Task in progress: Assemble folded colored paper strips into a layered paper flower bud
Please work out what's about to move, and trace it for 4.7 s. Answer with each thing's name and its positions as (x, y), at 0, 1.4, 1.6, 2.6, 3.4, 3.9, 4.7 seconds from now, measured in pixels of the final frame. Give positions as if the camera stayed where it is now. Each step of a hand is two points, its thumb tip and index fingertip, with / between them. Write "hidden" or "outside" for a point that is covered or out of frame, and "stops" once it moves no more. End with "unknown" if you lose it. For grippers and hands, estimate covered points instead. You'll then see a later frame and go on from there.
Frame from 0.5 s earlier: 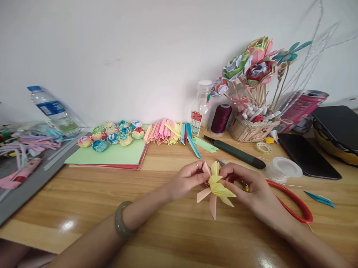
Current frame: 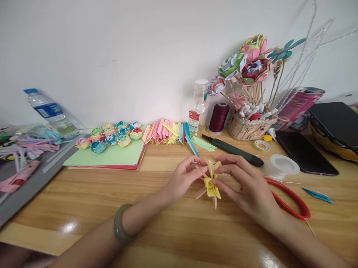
yellow and pink folded paper flower: (211, 184) (215, 180) (215, 180) (208, 179) (208, 185) (211, 192) (209, 194)
left hand: (211, 168)/(206, 167) (215, 182)/(215, 182) (214, 182)/(214, 182) (210, 175)/(209, 173) (212, 183)/(208, 183) (215, 189)/(207, 181) (210, 191)/(207, 183)
right hand: (216, 178)/(215, 173) (224, 182)/(222, 183) (225, 183)/(222, 184) (223, 175)/(222, 181) (216, 181)/(217, 184) (215, 183)/(217, 186) (210, 185)/(211, 186)

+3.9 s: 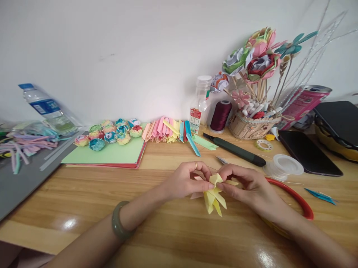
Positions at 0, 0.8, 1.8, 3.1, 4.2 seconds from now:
yellow and pink folded paper flower: (213, 192) (210, 195) (213, 194) (213, 174) (210, 167)
left hand: (217, 189)/(209, 181) (212, 191)/(208, 183) (208, 178)/(208, 177) (216, 174)/(208, 167) (205, 170)/(206, 175)
right hand: (217, 184)/(219, 186) (211, 185)/(213, 185) (220, 181)/(218, 184) (220, 174)/(218, 173) (223, 168)/(222, 170)

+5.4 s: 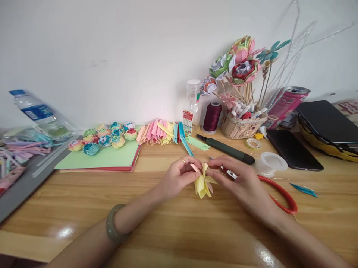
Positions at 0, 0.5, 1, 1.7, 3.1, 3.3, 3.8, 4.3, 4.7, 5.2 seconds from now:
yellow and pink folded paper flower: (202, 181) (206, 180) (207, 176) (206, 173) (202, 186) (203, 186) (206, 187) (207, 184) (206, 188) (203, 187)
left hand: (204, 174)/(199, 171) (202, 176)/(203, 169) (201, 179)/(210, 173) (200, 179)/(207, 177) (204, 176)/(201, 174) (204, 176)/(199, 175) (207, 182)/(210, 182) (204, 179)/(207, 181) (199, 184)/(203, 189) (208, 180)/(202, 177)
right hand: (210, 172)/(205, 168) (211, 177)/(209, 170) (214, 175)/(210, 168) (216, 175)/(211, 172) (207, 177)/(209, 177) (208, 175)/(210, 175) (214, 185)/(216, 187) (218, 186)/(212, 189) (215, 188)/(211, 192) (205, 177)/(208, 178)

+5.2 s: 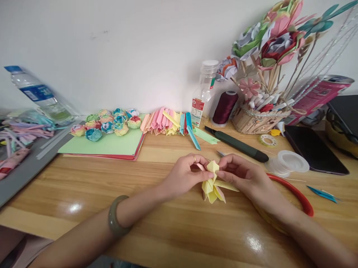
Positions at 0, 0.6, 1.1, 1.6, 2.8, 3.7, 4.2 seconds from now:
yellow and pink folded paper flower: (212, 183) (210, 187) (214, 185) (218, 180) (211, 165) stops
left hand: (218, 176)/(210, 172) (210, 179)/(208, 172) (209, 164)/(210, 166) (214, 172)/(209, 168) (207, 167)/(210, 173) (211, 178)/(214, 186) (214, 187)/(214, 191)
right hand: (215, 173)/(218, 173) (210, 178)/(213, 177) (218, 178)/(220, 178) (226, 169)/(222, 169) (224, 169)/(221, 167) (220, 170)/(217, 176) (217, 171)/(218, 178)

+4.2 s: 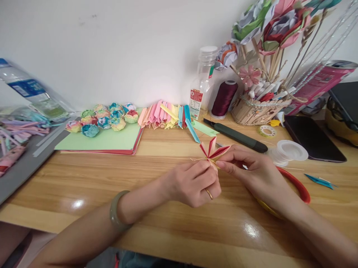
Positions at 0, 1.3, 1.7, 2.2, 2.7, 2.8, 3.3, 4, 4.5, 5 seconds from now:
yellow and pink folded paper flower: (211, 157) (210, 162) (211, 160) (217, 162) (215, 172) (216, 174) (213, 169) (217, 170) stops
left hand: (214, 178)/(213, 182) (208, 164)/(213, 173) (207, 159)/(208, 162) (210, 157)/(200, 153) (212, 161)/(207, 160) (218, 168)/(208, 161) (213, 166)/(206, 156) (214, 167)/(213, 162) stops
right hand: (216, 161)/(218, 169) (215, 166)/(209, 158) (217, 166)/(207, 159) (228, 146)/(219, 142) (221, 160)/(221, 154) (220, 162)/(220, 155) (219, 164)/(221, 159) (219, 165)/(220, 164) (221, 165)/(222, 165) (222, 165)/(222, 170)

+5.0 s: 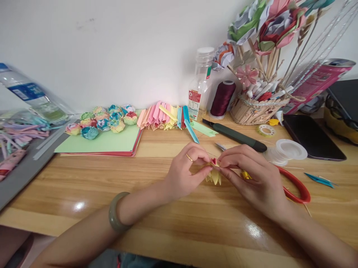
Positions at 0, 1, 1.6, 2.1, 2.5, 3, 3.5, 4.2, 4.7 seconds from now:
yellow and pink folded paper flower: (215, 170) (213, 179) (213, 177) (214, 179) (214, 183) (214, 179) (211, 176) (211, 175) (214, 171)
left hand: (213, 166)/(210, 164) (216, 174)/(211, 164) (216, 169)/(206, 166) (215, 172)/(205, 166) (218, 175)/(210, 166) (213, 173)/(208, 165) (209, 168)/(205, 166) (204, 160)/(204, 162) (211, 158)/(204, 156)
right hand: (220, 165)/(221, 171) (215, 170)/(219, 171) (212, 168)/(213, 166) (214, 166)/(216, 169) (215, 178)/(215, 172) (212, 175)/(215, 169) (211, 170)/(216, 170) (219, 167)/(215, 168) (224, 159)/(221, 161)

